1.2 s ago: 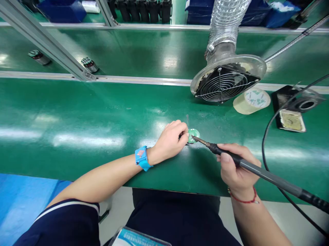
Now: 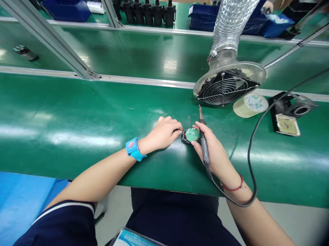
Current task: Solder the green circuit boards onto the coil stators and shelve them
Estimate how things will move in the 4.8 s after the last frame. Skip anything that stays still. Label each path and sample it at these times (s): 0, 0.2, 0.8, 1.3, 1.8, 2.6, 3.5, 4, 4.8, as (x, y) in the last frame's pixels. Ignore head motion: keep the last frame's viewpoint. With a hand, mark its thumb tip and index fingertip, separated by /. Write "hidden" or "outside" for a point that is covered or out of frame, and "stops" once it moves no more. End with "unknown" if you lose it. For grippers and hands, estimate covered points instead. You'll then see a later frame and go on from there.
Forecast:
soldering iron: (204, 145) (200, 143) (193, 142) (210, 147) (205, 145) (211, 142) (230, 177) (228, 179) (196, 143)
round green circuit board: (192, 135) (188, 134) (164, 144) (187, 143) (191, 138) (187, 135) (187, 134) (188, 134) (184, 134)
coil stator: (186, 137) (184, 137) (162, 135) (178, 137) (183, 138) (184, 137) hidden hidden (177, 136)
left hand: (180, 131)/(181, 133) (183, 129)/(180, 131) (165, 130)/(167, 119) (178, 126)/(181, 129) (175, 136)/(176, 137) (185, 137)/(181, 140) (182, 136)/(181, 139) (181, 136)/(181, 139) (168, 138)/(166, 142)
right hand: (193, 142)/(195, 123) (191, 142)/(190, 123) (185, 145)/(183, 127) (199, 143)/(199, 129) (194, 144)/(192, 129) (194, 140)/(199, 122) (209, 165)/(213, 156) (206, 166)/(209, 157) (185, 141)/(185, 122)

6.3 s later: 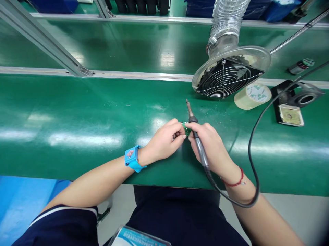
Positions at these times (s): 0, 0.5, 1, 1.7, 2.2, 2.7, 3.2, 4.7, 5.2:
soldering iron: (199, 143) (231, 160) (232, 170) (233, 164) (215, 143) (215, 135) (221, 145) (210, 149) (213, 146)
round green circuit board: (186, 128) (188, 128) (188, 128) (189, 128) (189, 129) (190, 129) (201, 136) (193, 138) (192, 140)
coil stator: hidden hidden hidden hidden (183, 133) (182, 130) (187, 139) (189, 141) (187, 142)
left hand: (183, 135)/(182, 140) (182, 132)/(181, 136) (181, 132)/(181, 136) (181, 132)/(181, 136) (182, 125)/(183, 126) (188, 137)/(185, 123) (189, 146)/(193, 128) (196, 150)/(198, 132) (193, 148)/(198, 134)
right hand: (191, 138)/(184, 127) (212, 152)/(216, 139) (210, 160)/(212, 152) (213, 157)/(220, 141) (199, 138)/(200, 123) (190, 134)/(194, 115) (200, 144)/(203, 126) (198, 151)/(201, 128) (200, 143)/(204, 127)

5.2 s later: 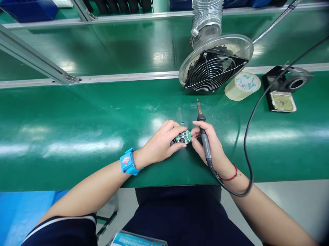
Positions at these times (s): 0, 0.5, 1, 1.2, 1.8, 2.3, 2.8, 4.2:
soldering iron: (205, 141) (202, 144) (199, 144) (197, 144) (202, 145) (204, 156) (201, 157) (244, 154)
round green circuit board: (184, 137) (182, 138) (180, 138) (179, 138) (181, 143) (184, 144) stops
coil stator: (178, 140) (178, 140) (177, 140) (176, 140) (179, 147) stops
left hand: (185, 146)/(189, 131) (182, 145)/(187, 132) (178, 143)/(184, 132) (176, 144)/(183, 135) (183, 137)/(178, 141) (182, 142)/(183, 137) (181, 152)/(184, 143) (185, 157)/(187, 142)
right hand: (192, 139)/(193, 124) (191, 140)/(189, 127) (187, 141)/(186, 130) (187, 142)/(186, 131) (187, 144)/(191, 127) (185, 153)/(191, 133) (186, 155)/(189, 139) (228, 143)/(225, 126)

